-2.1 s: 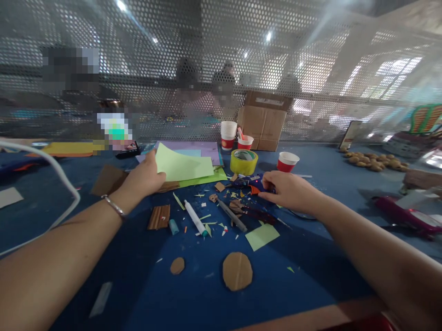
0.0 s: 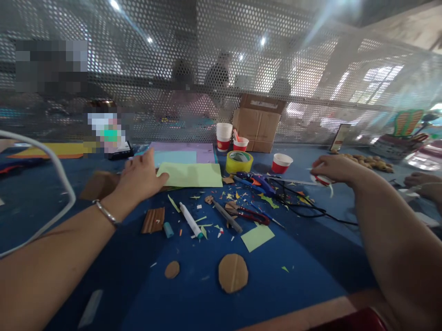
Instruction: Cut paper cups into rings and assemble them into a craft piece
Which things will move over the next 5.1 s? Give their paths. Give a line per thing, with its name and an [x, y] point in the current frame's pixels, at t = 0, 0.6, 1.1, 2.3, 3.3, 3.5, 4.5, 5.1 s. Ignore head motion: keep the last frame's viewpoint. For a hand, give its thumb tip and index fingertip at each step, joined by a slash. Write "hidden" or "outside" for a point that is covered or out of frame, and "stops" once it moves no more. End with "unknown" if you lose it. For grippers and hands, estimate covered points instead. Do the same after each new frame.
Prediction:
white and red paper cup craft with green paper pieces: hidden [235, 196] [223, 190] [225, 187] [227, 186] [227, 188] [227, 198] [231, 194]

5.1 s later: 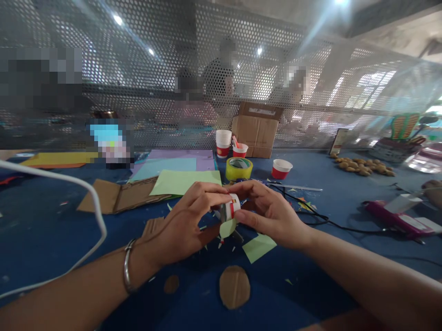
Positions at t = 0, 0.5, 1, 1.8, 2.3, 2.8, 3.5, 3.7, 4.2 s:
left hand: [227, 223]/[234, 200] [228, 221]/[233, 200] [230, 221]/[234, 204] [229, 222]/[234, 204] [231, 221]/[237, 198] [226, 217]/[231, 192] [230, 206]/[226, 193] [230, 207]/[228, 190] [231, 206]/[231, 191]

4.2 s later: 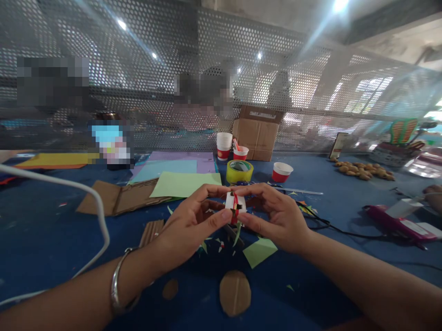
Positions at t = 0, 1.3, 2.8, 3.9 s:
white and red paper cup craft with green paper pieces: [235, 205] [227, 206] [226, 213] [227, 217]
left hand: [233, 210]/[232, 194] [229, 194]/[230, 190] [238, 220]/[218, 216] [240, 227]/[228, 220]
right hand: [238, 218]/[237, 197] [236, 212]/[223, 189] [235, 219]/[230, 205] [235, 221]/[232, 213]

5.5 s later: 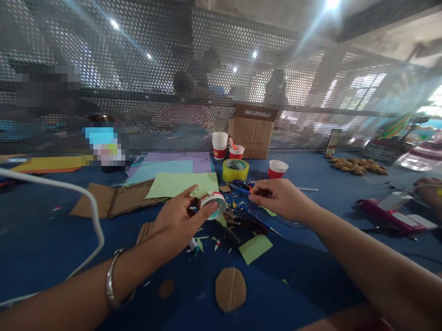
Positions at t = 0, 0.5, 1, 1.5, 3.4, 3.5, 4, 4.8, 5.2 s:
white and red paper cup craft with green paper pieces: [213, 205] [212, 205] [208, 199] [204, 193] hidden [207, 194] [218, 202] [227, 215] [228, 207]
dark red-handled scissors: [253, 223] [247, 218] [255, 205] [295, 149] [250, 196] [250, 202] [248, 215] stops
right hand: [249, 198]/[252, 203] [255, 220]/[256, 223] [262, 208]/[262, 210] [291, 148]/[297, 145] [259, 200]/[256, 200] [260, 206]/[255, 207] [242, 202]/[240, 200] [234, 215]/[225, 204] [231, 216]/[224, 194]

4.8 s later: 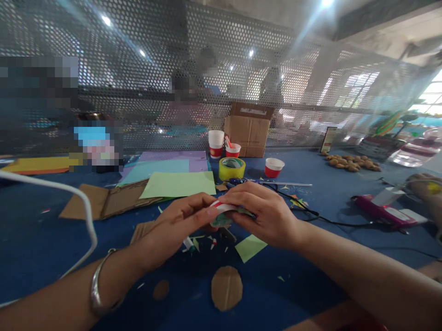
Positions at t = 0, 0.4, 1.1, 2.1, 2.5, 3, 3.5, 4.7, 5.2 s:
left hand: [222, 208]/[223, 215] [221, 199]/[220, 200] [224, 209]/[221, 196] [219, 216]/[217, 199] [219, 218]/[216, 200] [220, 217]/[216, 199] [222, 208]/[220, 198] [221, 205]/[217, 202] [214, 199]/[218, 193]
right hand: [230, 213]/[220, 203] [226, 214]/[219, 193] [221, 226]/[212, 202] [225, 226]/[220, 206] [226, 224]/[219, 206] [224, 225]/[216, 205] [220, 223]/[210, 200] [220, 229]/[209, 206] [223, 221]/[214, 197]

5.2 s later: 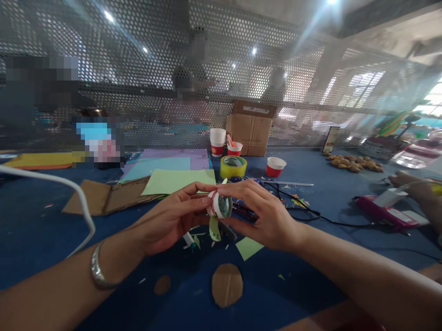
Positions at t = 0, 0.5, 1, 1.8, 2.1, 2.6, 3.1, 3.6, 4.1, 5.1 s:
left hand: [216, 196]/[220, 190] [220, 211]/[220, 189] [214, 222]/[222, 184] [224, 215]/[221, 192] [228, 209]/[229, 198] [219, 194]/[230, 188] [222, 201]/[226, 192] [222, 202]/[228, 190] [223, 202]/[227, 192] [220, 196]/[230, 209]
right hand: [224, 218]/[216, 194] [225, 219]/[221, 190] [230, 210]/[228, 189] [226, 213]/[234, 186] [226, 209]/[231, 198] [224, 213]/[228, 193] [220, 221]/[224, 195] [225, 222]/[223, 196] [224, 222]/[222, 194] [233, 194]/[230, 187]

